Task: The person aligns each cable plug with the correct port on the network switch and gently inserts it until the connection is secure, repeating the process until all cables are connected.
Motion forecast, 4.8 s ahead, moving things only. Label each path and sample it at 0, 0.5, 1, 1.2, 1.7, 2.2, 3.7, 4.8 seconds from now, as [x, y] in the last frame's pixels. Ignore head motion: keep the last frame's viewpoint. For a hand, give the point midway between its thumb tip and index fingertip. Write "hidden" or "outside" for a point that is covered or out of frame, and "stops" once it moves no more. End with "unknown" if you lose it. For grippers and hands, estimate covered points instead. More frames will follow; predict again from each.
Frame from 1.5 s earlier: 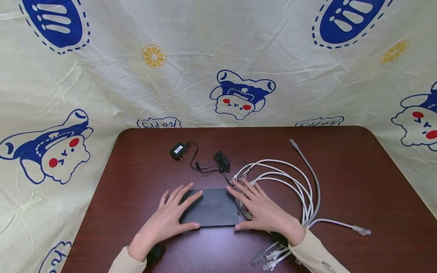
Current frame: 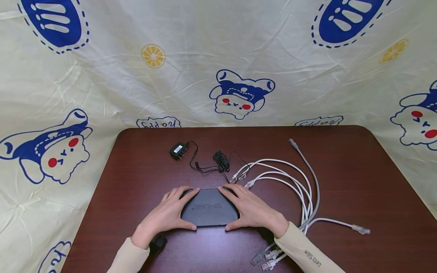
dark gray network switch: [210, 207] [210, 208] [211, 204] [212, 202] [212, 199] [214, 194] stops
left hand: [206, 206] [207, 206] [207, 203] [208, 201] [208, 197] [207, 189] [201, 182] [196, 175]
right hand: [229, 206] [228, 205] [231, 202] [233, 200] [236, 198] [239, 195] [245, 192] [245, 197]

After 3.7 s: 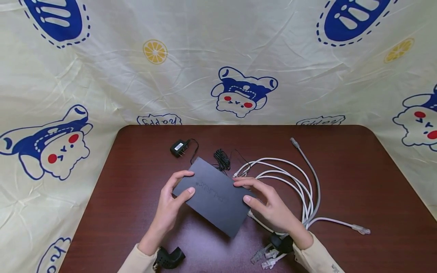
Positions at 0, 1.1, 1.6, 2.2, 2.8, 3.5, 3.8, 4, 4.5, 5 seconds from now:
dark gray network switch: [214, 196] [213, 194] [207, 188] [202, 185] [197, 185] [185, 184] [181, 184] [177, 185] [174, 187] [174, 188]
left hand: [202, 180] [198, 174] [205, 177] [203, 174] [202, 175] [190, 174] [185, 174] [182, 175] [178, 177] [178, 178]
right hand: [247, 191] [246, 196] [239, 196] [230, 200] [224, 204] [248, 177] [251, 174] [248, 173] [235, 169] [221, 165]

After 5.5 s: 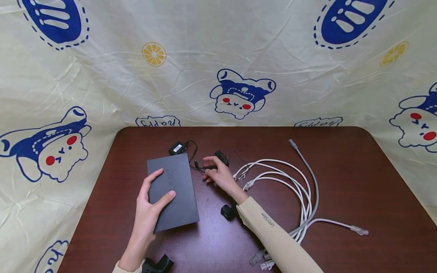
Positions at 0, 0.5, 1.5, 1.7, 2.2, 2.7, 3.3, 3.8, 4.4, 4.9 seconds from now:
dark gray network switch: [173, 190] [174, 190] [176, 192] [176, 193] [175, 193] [175, 193] [178, 194] [182, 197] [184, 199] [186, 200]
right hand: [213, 165] [214, 165] [223, 169] [221, 173] [215, 180] [218, 179] [224, 173] [226, 169] stops

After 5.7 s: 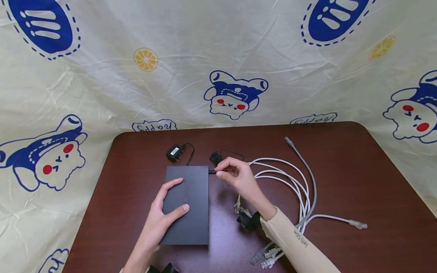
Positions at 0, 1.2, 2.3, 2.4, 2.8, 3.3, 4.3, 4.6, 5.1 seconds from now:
right hand: [224, 172] [255, 176] [253, 180] [254, 180] [254, 176] [253, 174] [243, 175] [238, 176] [234, 175]

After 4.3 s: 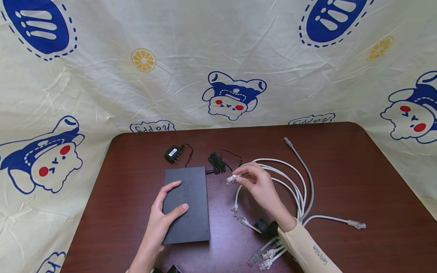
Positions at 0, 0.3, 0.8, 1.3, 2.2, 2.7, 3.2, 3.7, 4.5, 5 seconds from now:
dark gray network switch: [186, 202] [187, 202] [188, 202] [191, 202] [192, 202] [193, 202] [195, 200] stops
left hand: [193, 192] [194, 192] [195, 192] [197, 192] [200, 192] [201, 192] stops
right hand: [242, 176] [236, 177] [232, 176] [230, 175] [230, 176] [229, 176] [232, 175] [239, 176] [240, 199] [238, 203]

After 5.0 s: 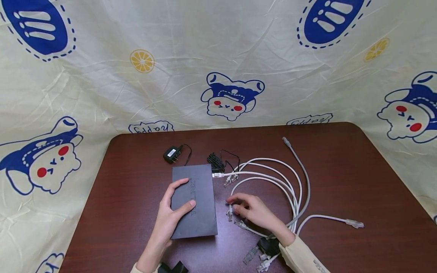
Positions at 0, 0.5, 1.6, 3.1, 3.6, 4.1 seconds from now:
right hand: [237, 203] [234, 201] [239, 197] [238, 191] [238, 187] [238, 187]

